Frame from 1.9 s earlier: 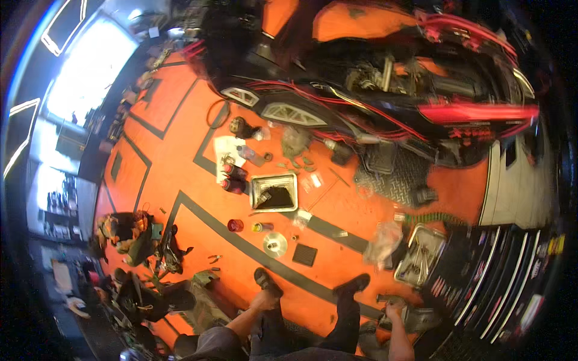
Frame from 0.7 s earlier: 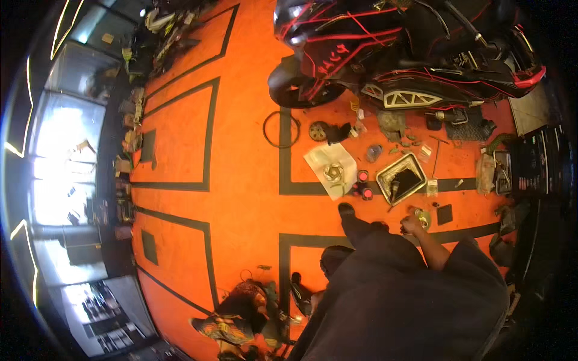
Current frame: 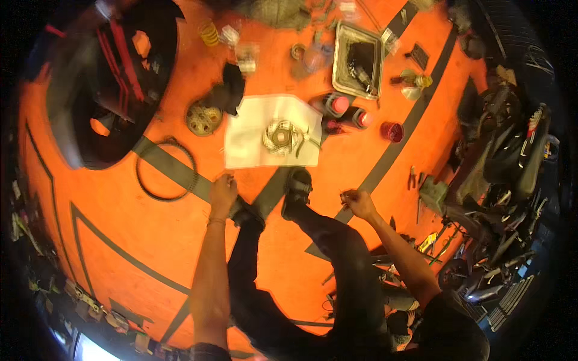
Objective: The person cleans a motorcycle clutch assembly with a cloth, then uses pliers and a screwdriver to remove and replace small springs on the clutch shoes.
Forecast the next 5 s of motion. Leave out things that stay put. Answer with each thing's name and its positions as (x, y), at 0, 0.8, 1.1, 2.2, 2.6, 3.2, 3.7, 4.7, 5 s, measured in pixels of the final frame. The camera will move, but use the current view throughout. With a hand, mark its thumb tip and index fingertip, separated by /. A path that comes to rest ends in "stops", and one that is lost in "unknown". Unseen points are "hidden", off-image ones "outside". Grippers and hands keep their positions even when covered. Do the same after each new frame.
left hand: (233, 178)/(232, 175) (287, 127)/(285, 128) (287, 127)/(284, 128) (286, 129)/(274, 115) (290, 137)/(286, 120) (288, 137)/(277, 115) stops
right hand: (342, 197)/(340, 196) (299, 132)/(299, 130) (294, 131)/(295, 129) (291, 130)/(293, 129) (293, 139)/(296, 137) (291, 139)/(294, 140) (290, 138)/(296, 137) (296, 152)/(290, 145) (291, 149)/(292, 144)

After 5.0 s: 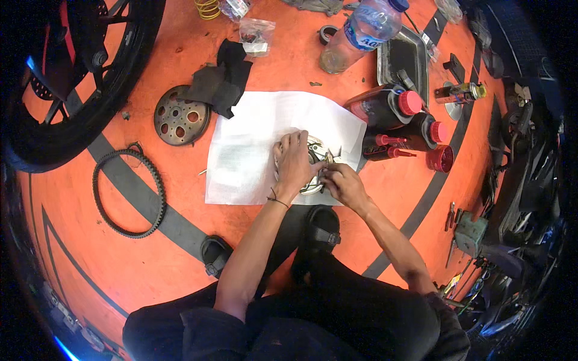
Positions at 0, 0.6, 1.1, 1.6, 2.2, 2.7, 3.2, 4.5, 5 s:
left hand: (323, 165)/(305, 133) (321, 163)/(307, 133) (322, 162)/(306, 134) (326, 159)/(303, 132) (326, 158)/(305, 132) (325, 157)/(305, 134) (327, 156)/(302, 131) (285, 154)/(279, 137) (289, 146)/(284, 142)
right hand: (323, 182)/(326, 175) (328, 178)/(327, 164) (331, 175)/(329, 161) (334, 165)/(331, 156) (334, 157)/(330, 151) (336, 146)/(332, 148) (331, 171)/(342, 166) (315, 175)/(326, 164) (319, 176)/(324, 167)

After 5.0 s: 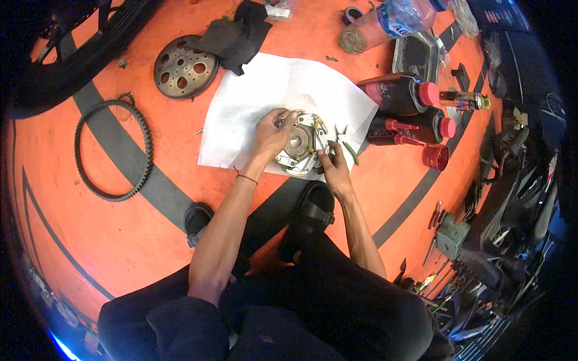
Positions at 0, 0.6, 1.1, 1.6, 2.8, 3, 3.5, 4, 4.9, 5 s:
silver clutch shoe assembly: (299, 142) (294, 139) (298, 136) (310, 134) (361, 238) (360, 243) (301, 158) (280, 151) stops
thin metal pin: hidden hidden hidden hidden (355, 146) (355, 146) (355, 146) (328, 140) (377, 180) (382, 185)
left hand: (296, 116)/(288, 112) (295, 104)/(293, 106) (284, 100)/(285, 102) (279, 92)/(284, 95) (325, 245)/(303, 192) (317, 252)/(308, 198) (272, 115)/(277, 113) (283, 128)/(279, 123) (265, 120)/(270, 100) (264, 107)/(271, 85)
right hand: (319, 152)/(325, 145) (329, 147)/(333, 133) (328, 146)/(330, 130) (366, 121)/(342, 121) (439, 224)/(358, 189) (417, 234)/(367, 190) (369, 134)/(364, 121) (329, 146)/(334, 141) (371, 176)/(369, 175) (379, 187)/(376, 187)

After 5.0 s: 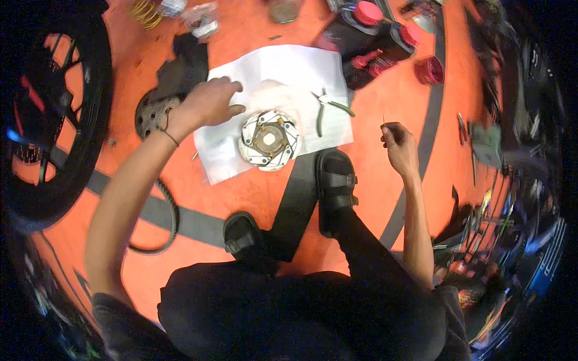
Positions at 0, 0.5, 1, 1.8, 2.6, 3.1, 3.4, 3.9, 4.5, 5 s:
silver clutch shoe assembly: (269, 140) (274, 139) (272, 137) (272, 141) (279, 142) (277, 143) (278, 145) (278, 146) (279, 146) (285, 144)
thin metal pin: (384, 124) (388, 150) (391, 184) hidden (292, 122) (291, 123) (290, 123) (293, 129) (292, 123) (293, 122)
left hand: (240, 112)/(237, 91) (255, 125)/(257, 112) (260, 125)/(256, 114) (265, 139)/(257, 115) (287, 128)/(274, 113) (286, 126)/(272, 112) (285, 127)/(274, 117) (286, 127)/(276, 117) (288, 125)/(278, 115) (292, 127)/(282, 118)
right hand: (384, 128)/(383, 130) (393, 228)/(392, 228) (396, 186)/(399, 186) (324, 127)/(326, 130) (301, 127)/(307, 130) (295, 127)/(295, 133) (293, 127)/(293, 134) (296, 136)/(298, 141) (291, 126)/(294, 135) (298, 129)/(307, 137)

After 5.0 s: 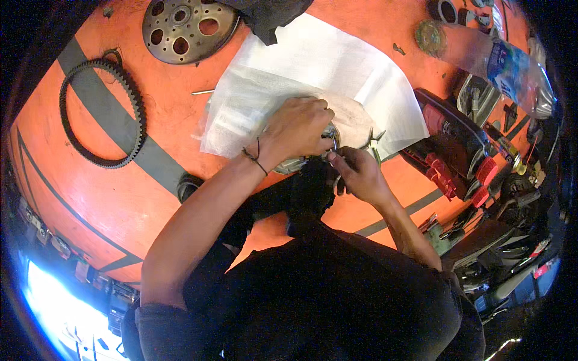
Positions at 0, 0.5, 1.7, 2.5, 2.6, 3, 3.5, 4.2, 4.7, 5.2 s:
silver clutch shoe assembly: (303, 144) (306, 140) (298, 144) (299, 140) (300, 139) (305, 136) (304, 137) (306, 128) (300, 130) (301, 132)
black-handled screwdriver: (203, 92) (203, 92) (203, 92) (203, 92) (203, 92) (203, 92) (203, 92) (234, 98) (247, 68) (399, 139)
thin metal pin: (335, 147) (337, 148) (341, 149) (355, 125) (357, 121) (359, 114) (366, 119) hidden hidden hidden
left hand: (327, 143)/(324, 123) (327, 137)/(325, 127) (335, 135)/(330, 129) (333, 133)/(327, 127) (334, 132)/(328, 126) (333, 133)/(328, 121) (329, 134)/(328, 114) (342, 119)/(333, 106) (333, 123)/(326, 110) (327, 123)/(325, 108)
right hand: (332, 155)/(331, 163) (336, 154)/(331, 162) (352, 161)/(362, 162) (383, 117)/(378, 109) (387, 123)/(388, 119) (372, 127)/(373, 129) (374, 133)/(375, 127) (249, 98)/(251, 79) (261, 76)/(262, 43) (416, 137)/(397, 109)

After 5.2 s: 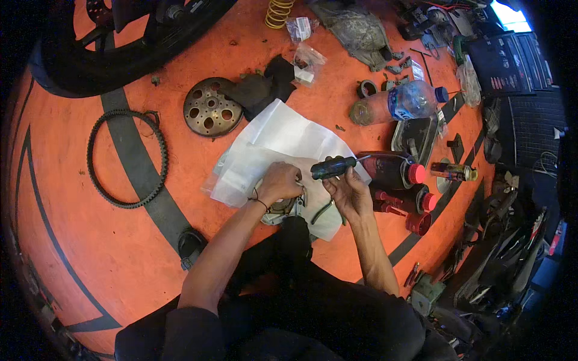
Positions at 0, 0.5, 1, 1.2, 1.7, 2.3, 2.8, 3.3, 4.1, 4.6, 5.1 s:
black-handled screwdriver: (337, 166) (334, 193) (315, 208) (319, 203) (305, 206) (306, 208) (326, 204) (354, 216) (337, 197) (335, 198) (335, 203)
left hand: (298, 190)/(297, 180) (294, 189)/(300, 178) (300, 178)/(303, 178) (300, 180)/(302, 181) (297, 173)/(298, 176) (301, 176)/(300, 179) (299, 176)/(302, 177) (348, 222)/(366, 198) (350, 207)/(352, 185) (349, 210)/(348, 188) (353, 217)/(346, 201)
right hand: (352, 169)/(339, 159) (327, 197)/(335, 184) (314, 214)/(312, 204) (319, 208)/(321, 198) (308, 212)/(307, 203) (315, 210)/(311, 201) (323, 208)/(327, 196) (347, 230)/(357, 210) (342, 207)/(352, 191) (338, 208)/(345, 192) (344, 216)/(349, 201)

